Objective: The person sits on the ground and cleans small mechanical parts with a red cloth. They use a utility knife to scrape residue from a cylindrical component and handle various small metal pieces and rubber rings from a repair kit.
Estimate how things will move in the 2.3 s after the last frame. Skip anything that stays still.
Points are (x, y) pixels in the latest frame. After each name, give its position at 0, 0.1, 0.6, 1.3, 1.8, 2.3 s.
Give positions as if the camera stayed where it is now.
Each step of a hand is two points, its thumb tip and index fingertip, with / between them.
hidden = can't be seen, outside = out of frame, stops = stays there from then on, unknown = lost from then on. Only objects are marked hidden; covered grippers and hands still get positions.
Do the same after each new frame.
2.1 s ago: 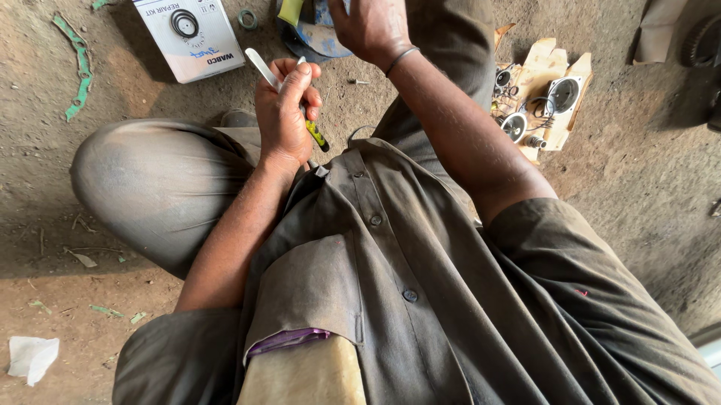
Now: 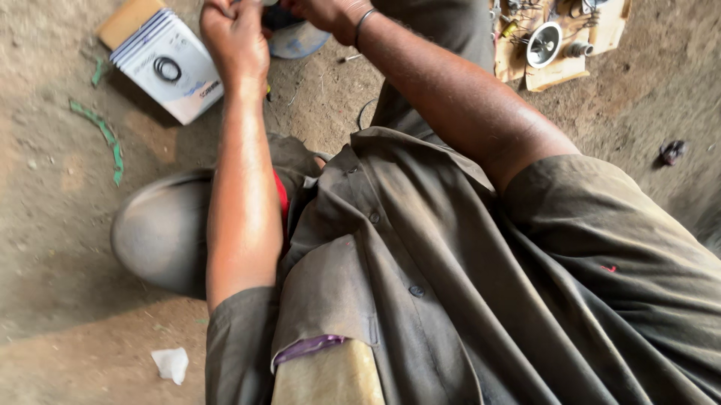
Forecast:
yellow and black utility knife: (264, 81) (262, 87) (235, 78) (200, 33) (181, 27) (177, 22)
red-handled pliers: hidden hidden (560, 32) (515, 30) (506, 32) hidden
left hand: outside/(245, 10) outside outside outside outside outside

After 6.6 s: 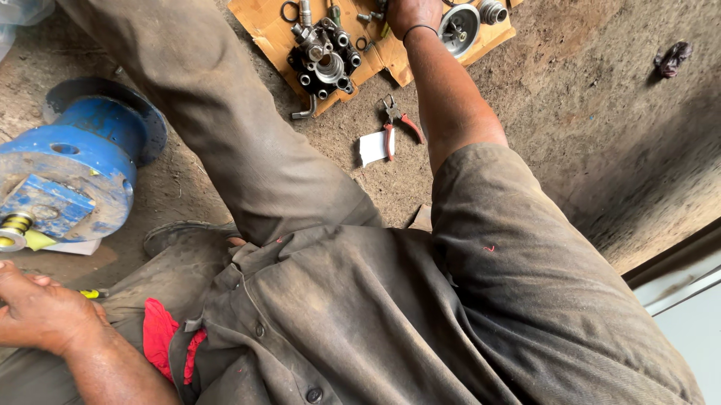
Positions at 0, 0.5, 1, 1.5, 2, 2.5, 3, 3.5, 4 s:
yellow and black utility knife: (81, 296) (106, 290) hidden hidden hidden hidden hidden hidden (94, 283)
cylindrical metal valve piston with spring: (11, 233) (11, 233) (11, 233) (16, 236) (13, 240) (20, 229) (37, 208) (15, 242) hidden
left hand: (11, 273)/(33, 287) (15, 267)/(17, 274) (25, 252)/(23, 253) (16, 239)/(4, 229) (25, 233)/(11, 221) (21, 232)/(14, 222) (17, 236)/(16, 228) (13, 238)/(36, 247) (3, 242)/(21, 238)
right hand: outside/(399, 1) (368, 57)/(364, 54) (179, 174)/(184, 163) (12, 225)/(15, 223) (5, 237)/(19, 236) (34, 210)/(44, 212) (70, 162)/(85, 166) unknown

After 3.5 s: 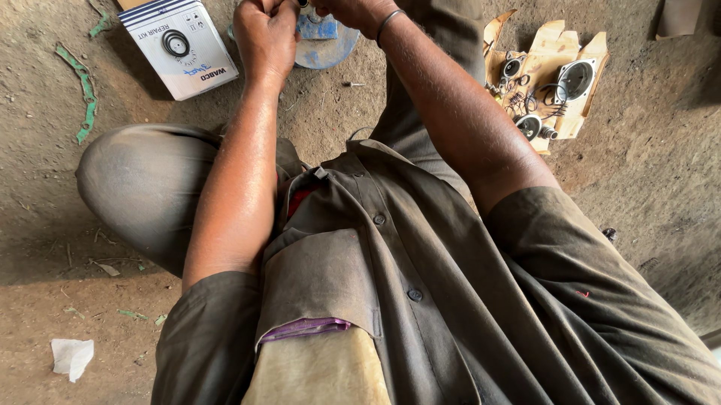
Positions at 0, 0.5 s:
left hand: outside/(293, 20) outside/(293, 5)

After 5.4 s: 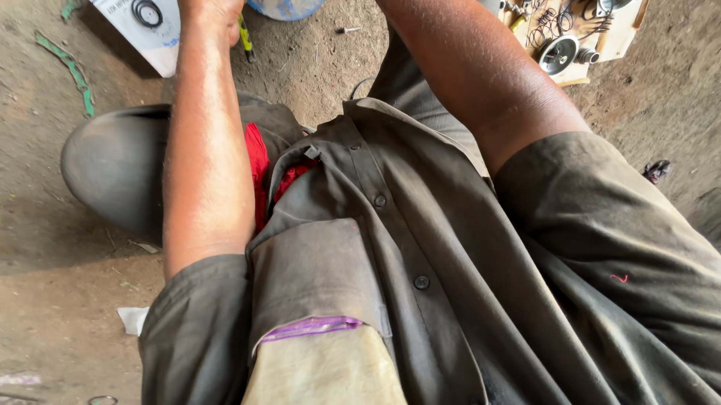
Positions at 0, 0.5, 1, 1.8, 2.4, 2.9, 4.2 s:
yellow and black utility knife: hidden hidden (251, 26) (290, 86) (294, 95) (348, 122) hidden
cylindrical metal valve piston with spring: hidden hidden hidden (341, 30) (356, 65) (369, 84) (362, 90)

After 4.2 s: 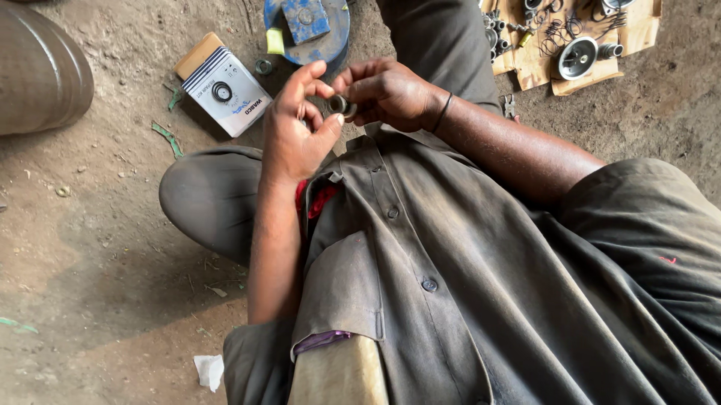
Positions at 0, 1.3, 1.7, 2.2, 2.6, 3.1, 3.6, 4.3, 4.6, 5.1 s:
cylindrical metal valve piston with spring: (341, 106) (364, 120) (366, 124) (365, 126) (364, 126) (364, 126) (365, 127) (361, 125) (336, 91) (337, 83)
large black rubber ring: (222, 91) (222, 91) (230, 77) (225, 88) (241, 70) (244, 69) (228, 72) stops
small black rubber O-ring: (223, 92) (223, 92) (223, 92) (223, 92) (223, 92) (223, 92) (223, 92) (260, 86) (269, 35) (351, 55)
left hand: (334, 114)/(315, 66) (242, 102)/(241, 108) (241, 106)/(245, 110) (233, 112)/(246, 114) (245, 90)/(247, 96) (246, 90)/(250, 97) (238, 99)/(243, 107) (258, 105)/(257, 108) (270, 77)/(260, 81) (333, 91)/(327, 95)
right hand: (346, 89)/(336, 90) (358, 107)/(357, 115) (361, 112)/(360, 120) (360, 112)/(359, 120) (358, 113)/(358, 121) (358, 113)/(358, 121) (359, 114)/(359, 122) (357, 112)/(357, 118) (340, 81)/(336, 80) (344, 66)/(337, 75)

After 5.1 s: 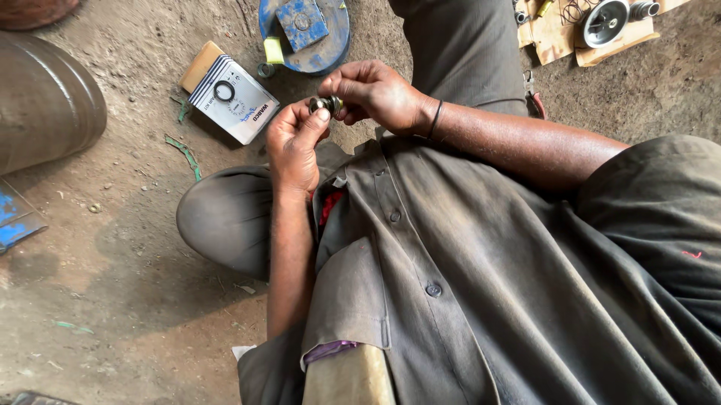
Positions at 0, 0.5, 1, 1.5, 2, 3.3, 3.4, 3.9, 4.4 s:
cylindrical metal valve piston with spring: (327, 106) (322, 110) (328, 111) (323, 111) (326, 119) (316, 114) (316, 112) (317, 108) (302, 28)
small black rubber O-ring: (317, 106) (317, 111) (323, 112) (320, 113) (324, 122) (314, 114) (314, 112) (316, 109) hidden
left hand: (324, 114)/(318, 119) (309, 117)/(313, 119) (310, 116)/(319, 111) (320, 115)/(318, 103) (317, 117)/(315, 101) (308, 115)/(310, 101) (314, 122)/(312, 99) (317, 123)/(306, 87) (311, 119)/(304, 97)
right hand: (331, 88)/(325, 97) (327, 102)/(328, 102) (332, 102)/(331, 102) (335, 104)/(322, 97) (332, 105)/(316, 93) (326, 119)/(317, 102) (326, 123)/(316, 99) (321, 131)/(309, 93) (300, 50)/(304, 25)

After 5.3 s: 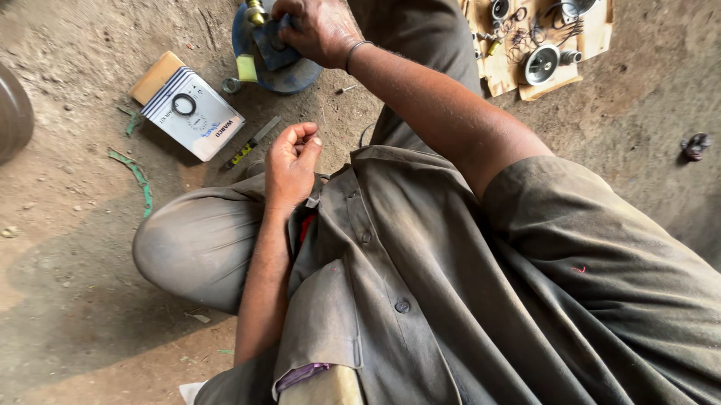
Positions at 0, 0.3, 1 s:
cylindrical metal valve piston with spring: (256, 12) (238, 6) outside
left hand: (319, 140)/(316, 129) (321, 141)/(320, 131) (195, 4)/outside

